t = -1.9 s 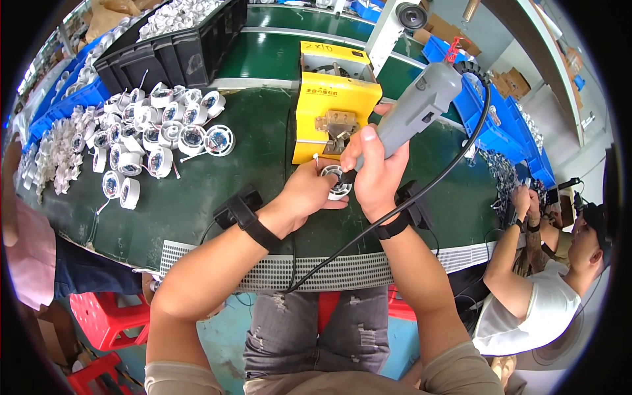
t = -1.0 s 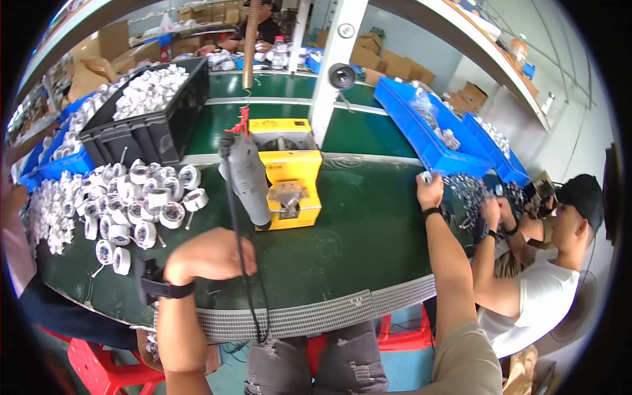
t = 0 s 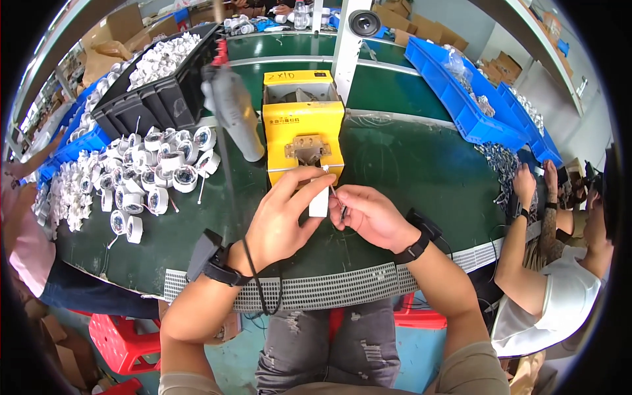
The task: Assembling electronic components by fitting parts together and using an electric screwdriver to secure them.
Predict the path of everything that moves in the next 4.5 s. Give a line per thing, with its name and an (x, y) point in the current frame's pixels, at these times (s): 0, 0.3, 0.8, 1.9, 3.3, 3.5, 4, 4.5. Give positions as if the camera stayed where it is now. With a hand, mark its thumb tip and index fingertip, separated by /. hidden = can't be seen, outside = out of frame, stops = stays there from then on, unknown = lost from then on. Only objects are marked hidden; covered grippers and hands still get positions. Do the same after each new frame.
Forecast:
grey electric screwdriver: (235, 112) (235, 112) (235, 112) (235, 112) (235, 112) (244, 113) (369, 83) (356, 81)
left hand: (320, 216)/(332, 178) (324, 220)/(331, 173) (304, 176)/(334, 190) (305, 179)/(312, 153) (324, 203)/(334, 186) (318, 202)/(331, 185) (320, 197)/(329, 187) (317, 198)/(326, 194)
right hand: (346, 190)/(331, 202) (361, 183)/(350, 190) (335, 222)/(340, 230) (343, 203)/(341, 185) (316, 172)/(322, 139) (243, 162)/(265, 104) (349, 76)/(353, 64) (331, 84)/(334, 76)

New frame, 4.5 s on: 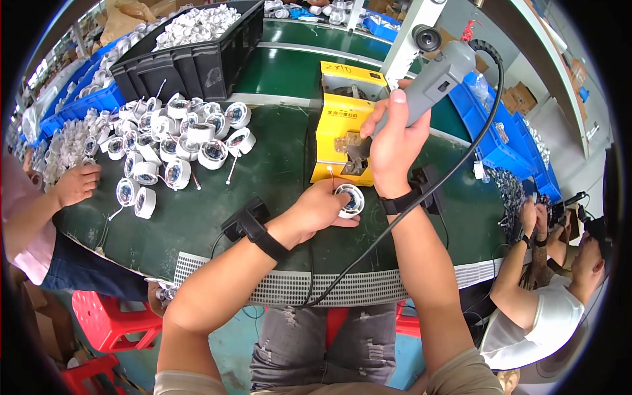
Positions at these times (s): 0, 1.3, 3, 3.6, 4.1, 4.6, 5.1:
grey electric screwdriver: (425, 94) (428, 139) (296, 98) stops
round white housing with wire: (348, 200) (325, 201) (224, 129) stops
round white housing with wire: (479, 170) (479, 170) (361, 190) (358, 200) (353, 199) (357, 207) (366, 193)
left hand: (349, 195)/(355, 192) (320, 196)/(326, 188) (359, 206)/(359, 175) (346, 171)/(357, 177) (335, 160)/(354, 185) (354, 177)/(365, 183) (348, 167)/(361, 152)
right hand: (398, 90)/(396, 82) (406, 160)/(392, 128) (371, 194)/(361, 183) (384, 188)/(367, 193) (358, 207)/(359, 206) (354, 206)/(359, 199) (376, 203)/(373, 191)

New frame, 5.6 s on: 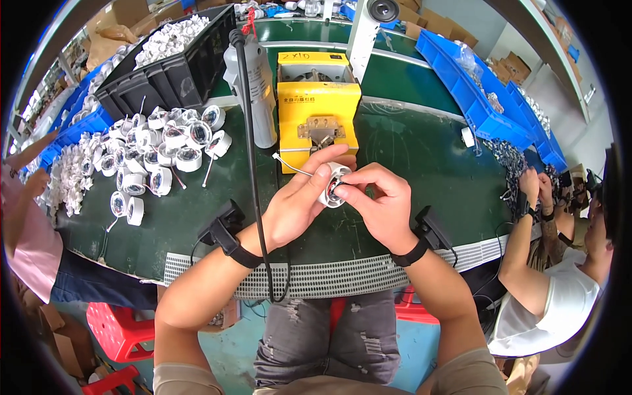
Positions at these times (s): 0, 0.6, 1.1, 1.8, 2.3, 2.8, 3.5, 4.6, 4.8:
grey electric screwdriver: (253, 94) (253, 94) (258, 89) (377, 66) (375, 65) (376, 109) (363, 108) (253, 95) (253, 95)
round white housing with wire: (334, 185) (335, 186) (329, 202) (327, 192) (326, 190) (324, 189) (326, 190) hidden hidden
round white housing with wire: (468, 137) (468, 137) (468, 137) (468, 137) (468, 137) (468, 137) (468, 137) (332, 191) (321, 185)
left hand: (326, 165)/(347, 147) (340, 192)/(342, 163) (331, 187)/(345, 177) (327, 189)/(334, 181) (325, 188)/(332, 178) (324, 185)/(333, 177) (325, 188)/(335, 180) (315, 162)/(335, 160) (320, 163)/(333, 166)
right hand: (341, 191)/(344, 179) (341, 183)/(343, 166) (255, 132)/(280, 78) (351, 60)/(355, 50) (350, 62)/(351, 60) (365, 105)/(360, 95) (344, 122)/(338, 109) (329, 213)/(332, 154) (322, 210)/(332, 150)

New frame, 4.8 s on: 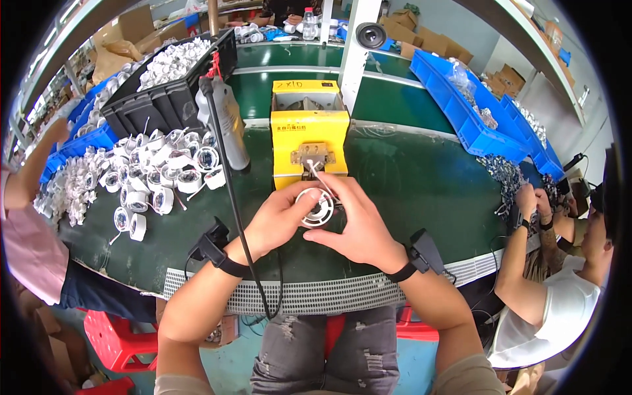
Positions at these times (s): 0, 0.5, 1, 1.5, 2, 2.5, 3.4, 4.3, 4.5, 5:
grey electric screwdriver: (224, 123) (224, 123) (224, 123) (224, 123) (224, 123) (224, 123) (224, 123) (224, 123) (224, 123) (319, 105)
left hand: (313, 187)/(326, 189) (313, 195)/(331, 182) (318, 199)/(331, 185) (311, 188)/(330, 182) (315, 196)/(329, 178) (316, 196)/(329, 184) (316, 203)/(331, 172) (327, 204)/(332, 182) (325, 202)/(336, 188) (325, 202)/(338, 191)
right hand: (314, 230)/(323, 174) (345, 192)/(334, 193) (353, 198)/(345, 202) (363, 191)/(349, 188) (338, 212)/(338, 216) (337, 205)/(337, 194) (341, 205)/(331, 195) (337, 199)/(335, 185) (320, 167)/(329, 145) (343, 95)/(359, 71)

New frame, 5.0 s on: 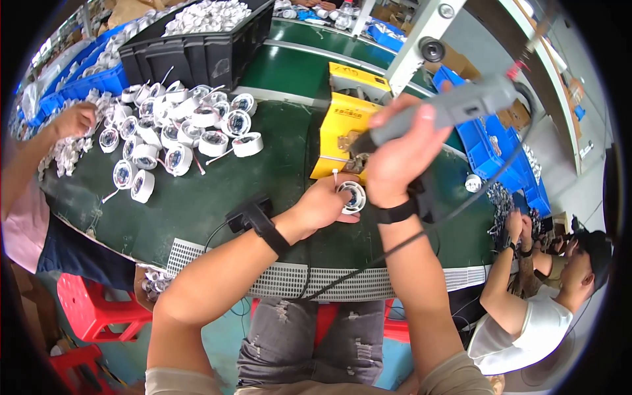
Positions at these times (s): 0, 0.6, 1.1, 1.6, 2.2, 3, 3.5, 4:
grey electric screwdriver: (439, 113) (427, 109) (430, 140) (421, 148) (420, 147) (349, 105) stops
round white housing with wire: (350, 197) (350, 197) (349, 196) (348, 197) (299, 188) hidden hidden hidden
round white housing with wire: (473, 183) (473, 183) (473, 183) (473, 183) (473, 183) (444, 183) (390, 220) (377, 206)
left hand: (351, 193)/(362, 184) (351, 194)/(359, 185) (350, 192)/(357, 186) (349, 191)/(356, 185) (296, 181)/(303, 171) (339, 229)/(341, 210) (363, 217)/(371, 198) (345, 180)/(363, 195)
right hand: (419, 101)/(428, 82) (420, 96)/(415, 86) (425, 127)/(415, 115) (411, 137)/(403, 126) (415, 164)/(398, 135) (418, 187)/(427, 172) (383, 211)/(380, 186) (380, 205)/(373, 205)

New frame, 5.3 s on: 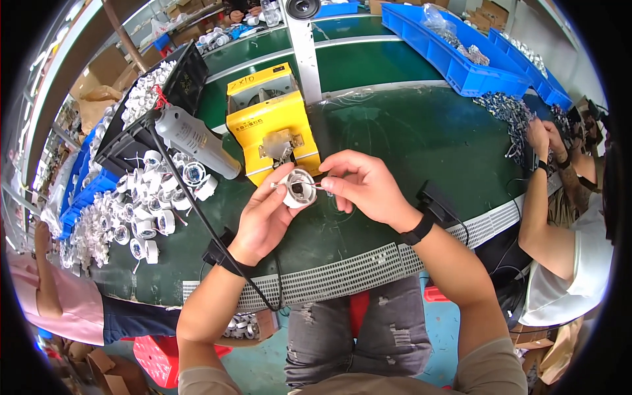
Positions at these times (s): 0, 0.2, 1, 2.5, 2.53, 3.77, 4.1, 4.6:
grey electric screwdriver: (197, 142) (197, 142) (197, 142) (265, 91) (267, 91) (271, 113) (271, 134) (263, 142)
round white housing with wire: (298, 188) (297, 186) (306, 194) (294, 198) (294, 197) (292, 197) stops
left hand: (279, 186)/(290, 162) (281, 190)/(288, 157) (293, 191)/(305, 161) (312, 186)/(318, 178) (310, 186)/(317, 178) (307, 185)/(316, 180) stops
right hand: (327, 184)/(324, 174) (324, 182)/(319, 172) (320, 192)/(318, 181) (292, 64)/(286, 60) (292, 64)/(288, 58) (305, 98)/(300, 88) (300, 131)/(296, 109) (295, 138)/(291, 112)

